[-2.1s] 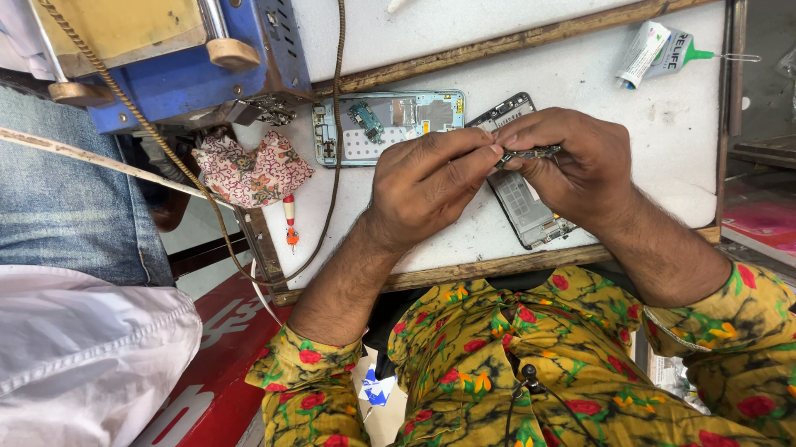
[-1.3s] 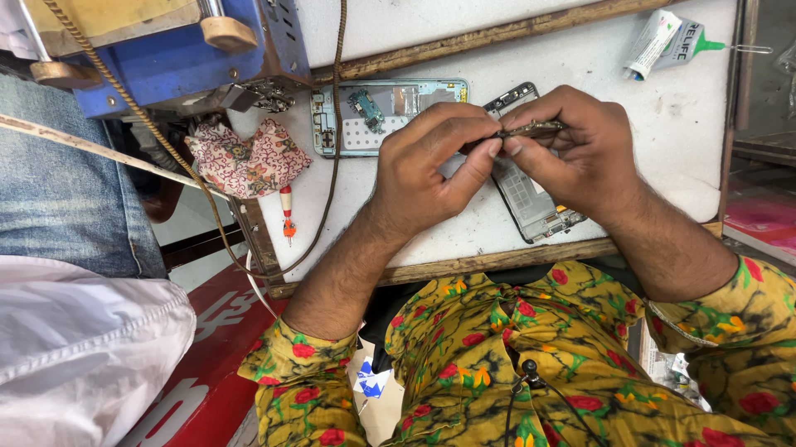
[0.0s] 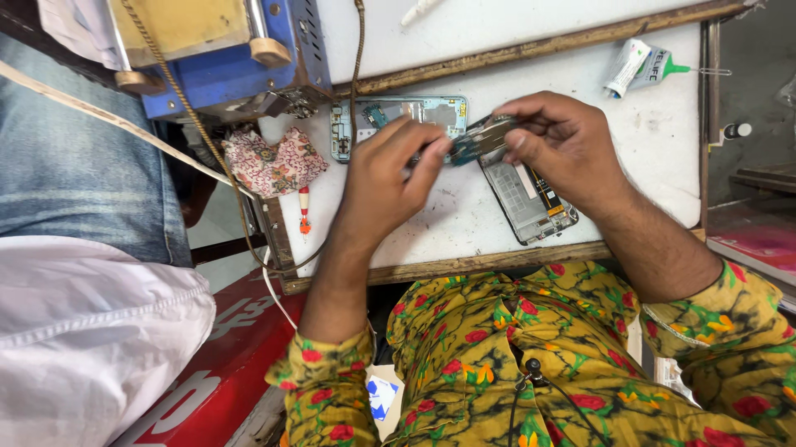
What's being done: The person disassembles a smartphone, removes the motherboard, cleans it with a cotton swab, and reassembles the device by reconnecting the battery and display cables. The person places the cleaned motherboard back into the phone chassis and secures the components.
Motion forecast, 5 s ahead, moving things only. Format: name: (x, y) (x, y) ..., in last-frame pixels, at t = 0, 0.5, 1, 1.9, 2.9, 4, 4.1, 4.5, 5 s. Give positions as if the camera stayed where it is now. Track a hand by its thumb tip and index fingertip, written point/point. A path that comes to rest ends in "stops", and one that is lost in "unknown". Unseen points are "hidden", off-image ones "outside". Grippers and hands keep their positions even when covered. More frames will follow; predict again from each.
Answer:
teal phone motherboard: (483, 139) (402, 206) (397, 205) (408, 208) (447, 200) (539, 133) (535, 136) stops
left hand: (442, 144)/(438, 140) (376, 191)/(372, 188) (511, 262)/(502, 227) (407, 231)/(385, 189) (450, 227)/(437, 181) (523, 170)/(540, 109) (515, 172)/(521, 109) (509, 164)/(521, 129) (504, 162)/(522, 139)
right hand: (513, 136)/(504, 116) (532, 110)/(524, 100) (552, 113)/(522, 100) (580, 155)/(570, 139) (549, 177)/(553, 152) (551, 178)/(559, 162) (550, 179)/(556, 161) (557, 171)/(559, 145) (556, 162)/(551, 138)

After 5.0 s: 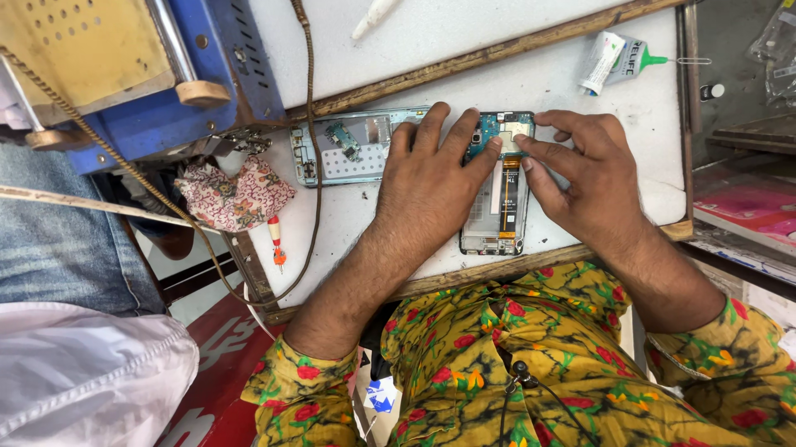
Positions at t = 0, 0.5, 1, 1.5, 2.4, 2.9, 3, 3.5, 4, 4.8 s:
teal phone motherboard: (501, 134) (505, 133) (496, 142) (496, 142) (501, 136) (512, 136) (513, 124) (453, 155) (449, 176) (451, 179)
black phone chassis with flex cable: (496, 183) (499, 183) (495, 187) (495, 187) (491, 173) (498, 182) (499, 173) (458, 195) (454, 205) (451, 209)
left hand: (476, 170)/(491, 144) (477, 174)/(492, 129) outside (550, 303)/(582, 269) (512, 237)/(481, 170) (488, 193)/(457, 149) (482, 190)/(470, 170) (447, 215)/(405, 175) (477, 205)/(477, 189) (466, 197)/(426, 162)
right hand: (529, 164)/(521, 141) (532, 166)/(518, 141) (552, 151)/(542, 127) (570, 151)/(552, 147) (583, 153)/(564, 143) (592, 149)/(581, 133) (585, 145)/(592, 118) (489, 188)/(464, 151) (488, 207)/(461, 179) (491, 201)/(475, 187)

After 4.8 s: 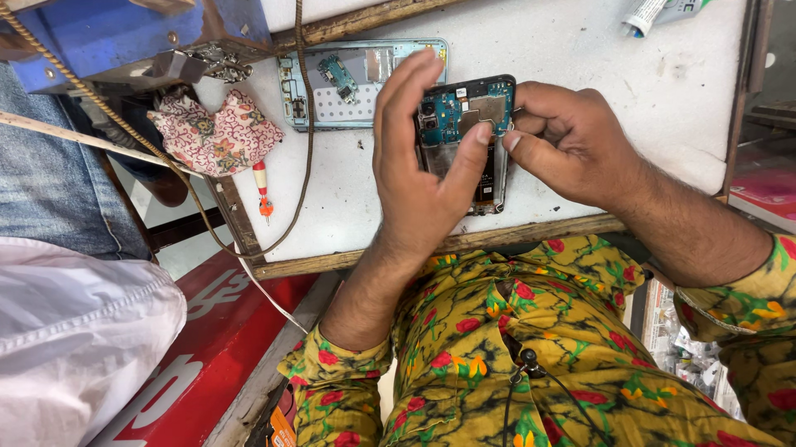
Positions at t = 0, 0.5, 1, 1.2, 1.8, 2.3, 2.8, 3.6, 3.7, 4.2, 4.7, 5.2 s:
teal phone motherboard: (465, 112) (469, 112) (473, 112) (473, 112) (474, 116) (479, 124) (472, 119) (471, 117) stops
black phone chassis with flex cable: (463, 148) (466, 148) (469, 149) (469, 150) (470, 154) (476, 161) (470, 157) stops
left hand: (481, 130)/(438, 79) (493, 132)/(450, 73) (495, 136)/(464, 77) (494, 137)/(459, 76) (488, 141)/(455, 81) (496, 146)/(466, 85) (484, 138)/(458, 83) (497, 136)/(461, 86) stops
right hand: (510, 141)/(492, 124) (512, 137)/(494, 120) (515, 140)/(494, 120) (513, 140)/(496, 118) (512, 145)/(495, 115) (516, 164)/(493, 124) (527, 146)/(496, 127) (514, 150)/(497, 127) (515, 151)/(496, 128) (516, 151)/(497, 125) (515, 152)/(494, 121) (520, 142)/(503, 134)

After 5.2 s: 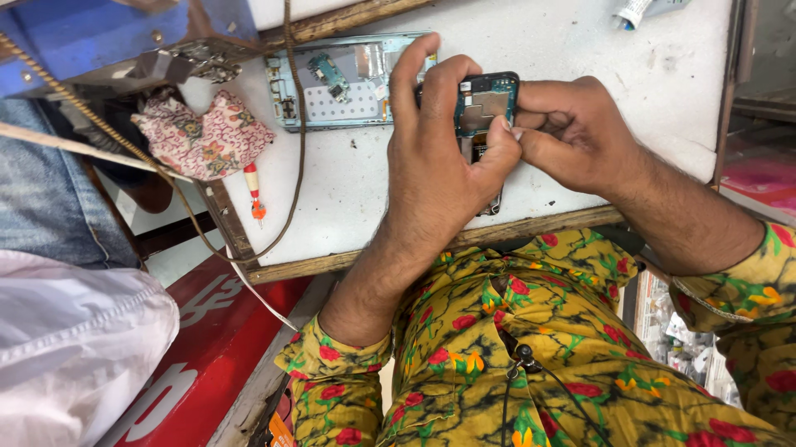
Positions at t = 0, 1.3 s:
teal phone motherboard: (474, 104) (529, 100)
left hand: (500, 124)/(465, 70) (292, 171)/(264, 145)
right hand: (522, 134)/(504, 126) (564, 37)/(557, 38)

